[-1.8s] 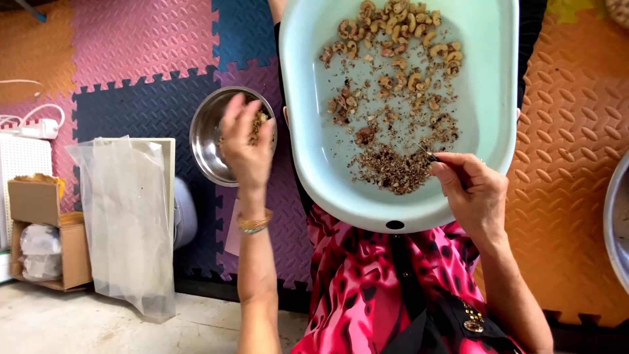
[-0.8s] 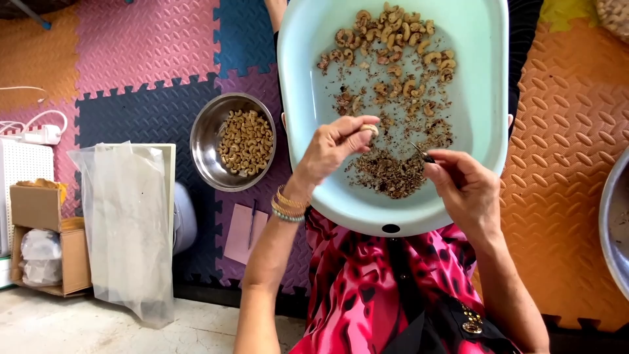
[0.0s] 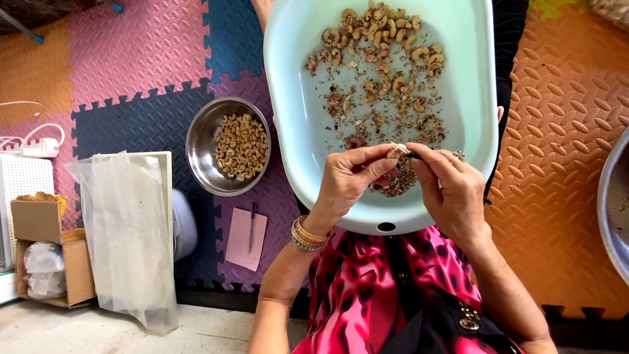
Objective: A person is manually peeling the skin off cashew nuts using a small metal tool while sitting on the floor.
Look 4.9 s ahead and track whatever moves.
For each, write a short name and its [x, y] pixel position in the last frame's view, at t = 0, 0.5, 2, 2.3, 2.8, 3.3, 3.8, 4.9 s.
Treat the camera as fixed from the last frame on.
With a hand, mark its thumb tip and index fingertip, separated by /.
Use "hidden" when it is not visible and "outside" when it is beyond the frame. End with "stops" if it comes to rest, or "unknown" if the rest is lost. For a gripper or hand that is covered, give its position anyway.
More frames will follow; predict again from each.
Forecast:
small black-handled peeling knife: [413, 155] [408, 161] [418, 158] [415, 165] [417, 165] [419, 163] [408, 168] [399, 163]
cashew nut: [396, 152] [392, 146] [403, 161] [399, 158] [399, 163] [389, 146] [391, 148] [381, 152]
left hand: [390, 164]/[390, 146] [393, 158]/[387, 144] [392, 169]/[391, 156] [391, 164]/[391, 149] [389, 164]/[389, 154] [384, 158]/[382, 149] [386, 163]/[382, 155] [377, 163]/[373, 158]
right hand: [420, 159]/[409, 146] [416, 165]/[411, 152] [407, 166]/[404, 153] [403, 168]/[409, 160] [411, 164]/[408, 154] [426, 168]/[414, 153] [414, 171]/[409, 156] [407, 166]/[400, 156]

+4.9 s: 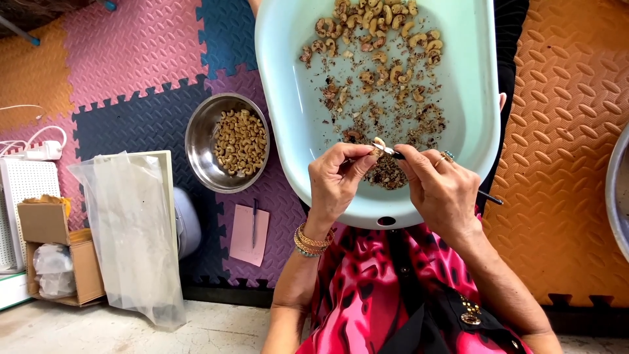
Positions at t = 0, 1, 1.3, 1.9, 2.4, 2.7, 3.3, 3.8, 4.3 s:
small black-handled peeling knife: [398, 155] [404, 156] [402, 155] [401, 154] [407, 154] [410, 149] [407, 160] [408, 152] [406, 160]
cashew nut: [378, 145] [376, 138] [377, 138] [378, 142] [386, 150] [389, 155] [379, 149] [383, 155] [378, 149]

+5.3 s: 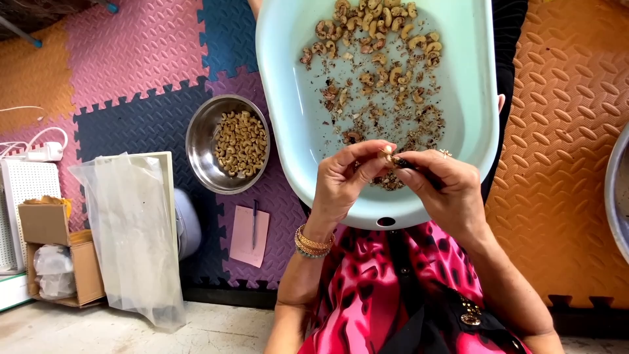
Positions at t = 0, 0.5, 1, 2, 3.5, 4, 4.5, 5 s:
small black-handled peeling knife: [401, 163] [399, 164] [410, 161] [407, 177] [404, 174] stops
left hand: [382, 162]/[381, 145] [389, 167]/[388, 143] [387, 175]/[386, 147] stops
right hand: [400, 170]/[396, 160] [402, 168]/[395, 158] [416, 167]/[402, 158] [418, 183]/[410, 168] [415, 172]/[408, 168] stops

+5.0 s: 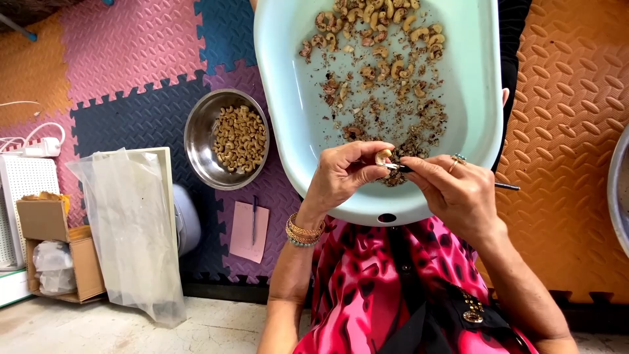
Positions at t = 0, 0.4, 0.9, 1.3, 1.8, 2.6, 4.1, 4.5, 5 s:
small black-handled peeling knife: [404, 169] [401, 164] [406, 160] [410, 151] [408, 152] [406, 171] [403, 165] [403, 160] [413, 150]
left hand: [389, 173]/[389, 148] [386, 170]/[386, 146] [393, 164]/[387, 136] [385, 155]/[386, 144] [389, 168]/[390, 144] [383, 171]/[382, 150] [375, 163]/[376, 141] stops
right hand: [413, 170]/[408, 161] [414, 163]/[405, 155] [399, 167]/[399, 149] [405, 158]/[403, 149] [401, 155]/[401, 147] [413, 172]/[404, 163] [411, 168]/[404, 156] [417, 160]/[407, 151] [425, 155]/[418, 144]

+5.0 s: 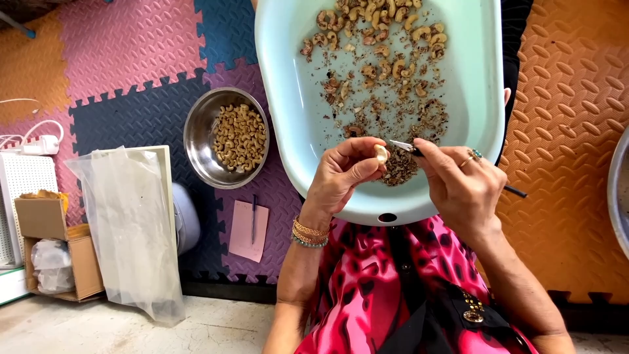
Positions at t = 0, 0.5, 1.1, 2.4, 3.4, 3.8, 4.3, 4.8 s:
small black-handled peeling knife: [416, 150] [408, 157] [404, 158] [424, 151] [410, 171] [409, 170] stops
cashew nut: [380, 153] [386, 153] [383, 155] [398, 159] [389, 154] stops
left hand: [377, 160]/[379, 141] [382, 160]/[383, 140] [379, 161]/[379, 144] [394, 171]/[398, 144] [389, 169]/[388, 144] [389, 170]/[387, 147] stops
right hand: [427, 155]/[420, 144] [417, 159]/[411, 148] [418, 159]/[410, 150] [410, 159]/[411, 156] [416, 175]/[410, 165] [414, 172]/[412, 164] [419, 169]/[414, 161] [418, 168]/[411, 159]

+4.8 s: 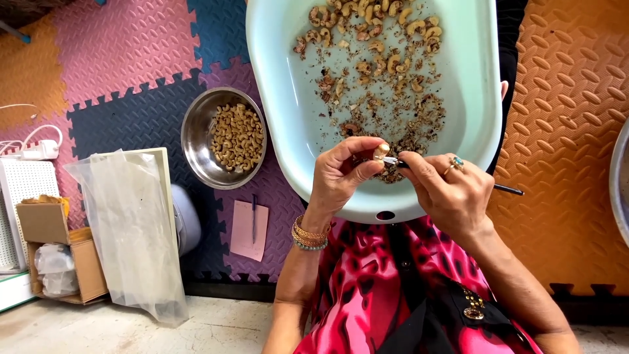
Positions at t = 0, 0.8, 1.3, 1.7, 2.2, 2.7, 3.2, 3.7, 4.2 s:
small black-handled peeling knife: [401, 163] [407, 152] [413, 147] [403, 161] [405, 160] [402, 159] stops
cashew nut: [380, 151] [388, 149] [393, 156] [378, 140] stops
left hand: [382, 167]/[379, 144] [375, 156]/[381, 137] [381, 162]/[387, 141] [376, 153]/[372, 128] [377, 155]/[368, 134] [380, 159]/[370, 137] [380, 160]/[370, 138] [380, 160]/[370, 137] [375, 156]/[375, 133]
right hand: [413, 164]/[406, 155] [411, 155]/[401, 148] [404, 151]/[403, 139] [409, 163]/[401, 150] [409, 164]/[402, 153] [410, 161]/[402, 148] [407, 162]/[398, 152] [410, 161]/[402, 151] [406, 158]/[396, 150]

